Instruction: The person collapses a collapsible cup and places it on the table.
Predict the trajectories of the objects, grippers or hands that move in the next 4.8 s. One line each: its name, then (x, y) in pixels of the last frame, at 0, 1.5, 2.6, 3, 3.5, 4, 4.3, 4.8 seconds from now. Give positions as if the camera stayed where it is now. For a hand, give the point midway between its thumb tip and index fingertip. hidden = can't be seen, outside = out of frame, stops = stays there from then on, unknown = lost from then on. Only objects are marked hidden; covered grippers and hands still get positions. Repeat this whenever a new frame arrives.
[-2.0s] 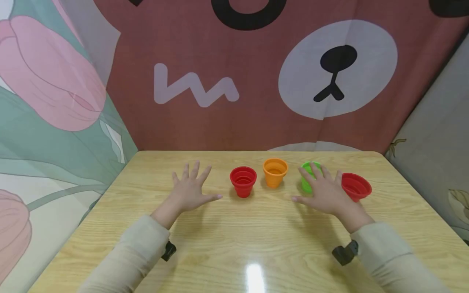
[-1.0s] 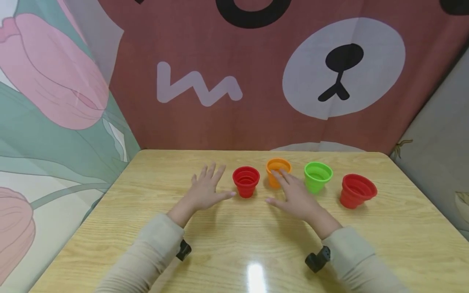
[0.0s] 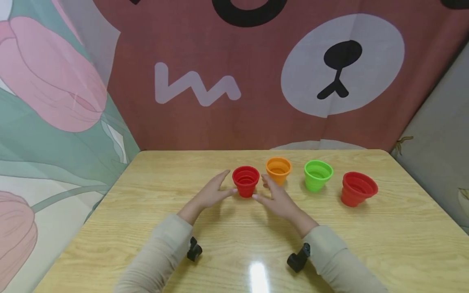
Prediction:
small red collapsible cup: (245, 181) (246, 183) (247, 197) (248, 203) (245, 202) (246, 204) (248, 206) (248, 209)
left hand: (235, 180) (240, 180) (238, 188) (239, 189) (235, 189) (237, 190) (241, 192) (244, 196)
right hand: (260, 184) (257, 180) (259, 190) (259, 191) (257, 192) (258, 195) stops

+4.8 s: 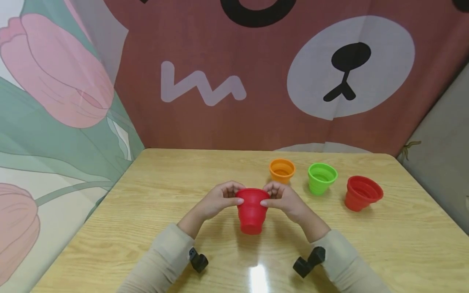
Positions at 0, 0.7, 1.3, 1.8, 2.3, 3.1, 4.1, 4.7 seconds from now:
small red collapsible cup: (251, 210) (252, 207) (250, 198) (249, 199) (251, 199) (250, 204) (248, 194) (250, 194)
left hand: (247, 197) (246, 198) (243, 193) (241, 193) (243, 195) (246, 195) (240, 188) (241, 192)
right hand: (263, 199) (262, 197) (261, 192) (260, 197) (262, 194) (259, 196) (260, 193) (265, 189)

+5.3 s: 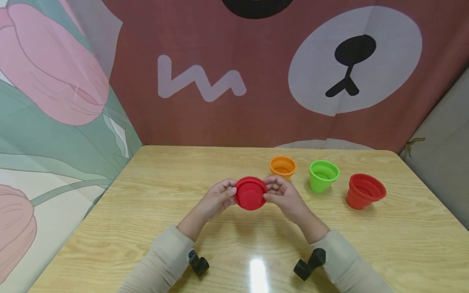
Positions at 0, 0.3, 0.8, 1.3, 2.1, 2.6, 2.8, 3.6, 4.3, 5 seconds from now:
small red collapsible cup: (251, 194) (251, 194) (252, 200) (252, 206) stops
left hand: (241, 189) (243, 189) (247, 191) (249, 200) (248, 201) (246, 198) stops
right hand: (265, 189) (265, 191) (262, 192) (258, 200) stops

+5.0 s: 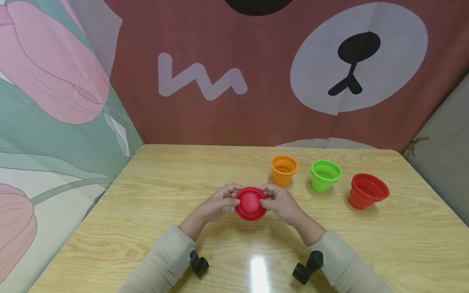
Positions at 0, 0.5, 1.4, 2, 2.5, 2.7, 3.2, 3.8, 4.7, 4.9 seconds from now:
small red collapsible cup: (251, 203) (249, 196) stops
left hand: (247, 198) (244, 189) (243, 191) (245, 188) (242, 187) (241, 188) stops

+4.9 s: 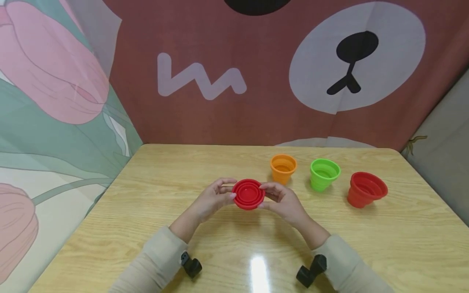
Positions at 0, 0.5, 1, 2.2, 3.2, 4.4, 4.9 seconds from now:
small red collapsible cup: (248, 195) (249, 197) (243, 199) (228, 193) (216, 192) (214, 194) (210, 195)
left hand: (238, 189) (238, 189) (232, 191) (216, 189) (206, 190) stops
right hand: (261, 197) (262, 193) (271, 189) (296, 178) (292, 170) (290, 170) (286, 176)

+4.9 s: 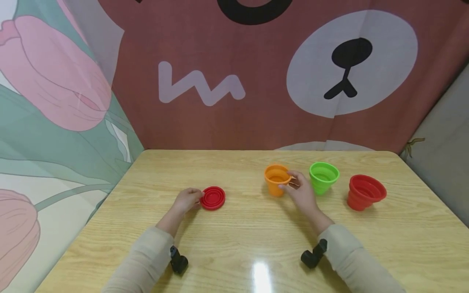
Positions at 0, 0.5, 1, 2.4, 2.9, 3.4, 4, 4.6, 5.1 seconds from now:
orange collapsible cup: (277, 179) (271, 185) (265, 188) (254, 200) (252, 205) (253, 209) (252, 210) (252, 215) (254, 219)
left hand: (204, 194) (205, 190) (213, 190) (241, 192) (244, 194) (247, 196) (245, 198) (247, 202) (248, 205)
right hand: (286, 179) (280, 183) (275, 185) (266, 194) (266, 195) (268, 196) (264, 200) (264, 207) (265, 210)

